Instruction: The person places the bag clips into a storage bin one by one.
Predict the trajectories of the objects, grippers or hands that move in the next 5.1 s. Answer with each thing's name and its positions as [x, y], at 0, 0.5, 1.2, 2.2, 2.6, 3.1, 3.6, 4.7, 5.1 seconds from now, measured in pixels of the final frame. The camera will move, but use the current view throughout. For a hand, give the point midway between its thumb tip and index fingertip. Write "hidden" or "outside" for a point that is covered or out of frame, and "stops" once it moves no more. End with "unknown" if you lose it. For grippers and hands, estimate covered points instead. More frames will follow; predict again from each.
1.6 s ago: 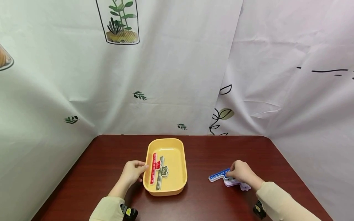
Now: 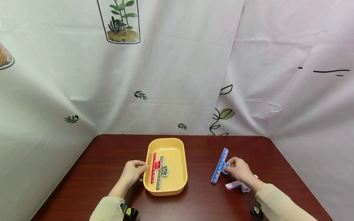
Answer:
blue bag clip: [221, 166] [219, 163] [214, 162] [209, 161] [204, 161] [197, 162] [190, 162] [180, 162] [177, 162]
right hand: [226, 170] [224, 165] [219, 162] [212, 158] [207, 158] [200, 159] [193, 159] [181, 160] [177, 160]

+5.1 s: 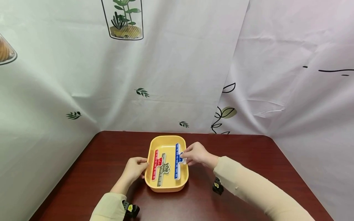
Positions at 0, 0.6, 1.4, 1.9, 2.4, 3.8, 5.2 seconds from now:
blue bag clip: [178, 160] [174, 163] [172, 166] [170, 168] stops
right hand: [179, 158] [174, 161] [171, 162] [169, 164] [169, 167] [169, 162] [182, 161]

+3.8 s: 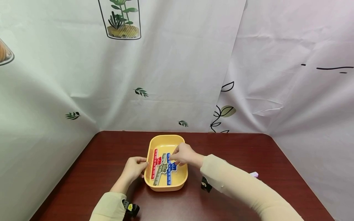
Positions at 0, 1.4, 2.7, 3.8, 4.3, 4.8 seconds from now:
right hand: [168, 162] [181, 160] [196, 164] [216, 163] [229, 167] [240, 173]

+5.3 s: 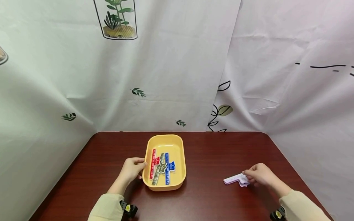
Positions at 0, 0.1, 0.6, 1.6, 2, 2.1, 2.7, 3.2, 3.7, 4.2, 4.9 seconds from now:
lavender bag clip: [240, 178] [241, 178] [242, 179] [242, 175] [240, 174] [240, 173] [236, 172] [233, 171] [229, 169] [225, 166] [219, 164]
right hand: [245, 179] [246, 180] [251, 185] [249, 181] [248, 176] [248, 175] [243, 174] [239, 174] [236, 171] [231, 167] [225, 164]

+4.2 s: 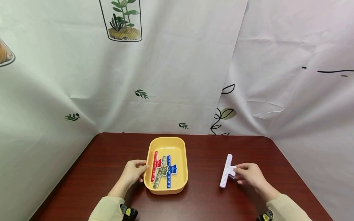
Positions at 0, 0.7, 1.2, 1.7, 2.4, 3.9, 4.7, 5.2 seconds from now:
lavender bag clip: [227, 171] [222, 168] [219, 167] [216, 166] [211, 165] [200, 165] [193, 167] [191, 166]
right hand: [234, 172] [227, 168] [224, 167] [221, 165] [216, 164] [204, 163] [196, 164] [193, 163]

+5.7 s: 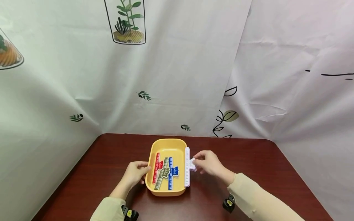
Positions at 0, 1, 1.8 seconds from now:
right hand: [191, 163] [183, 161] unknown

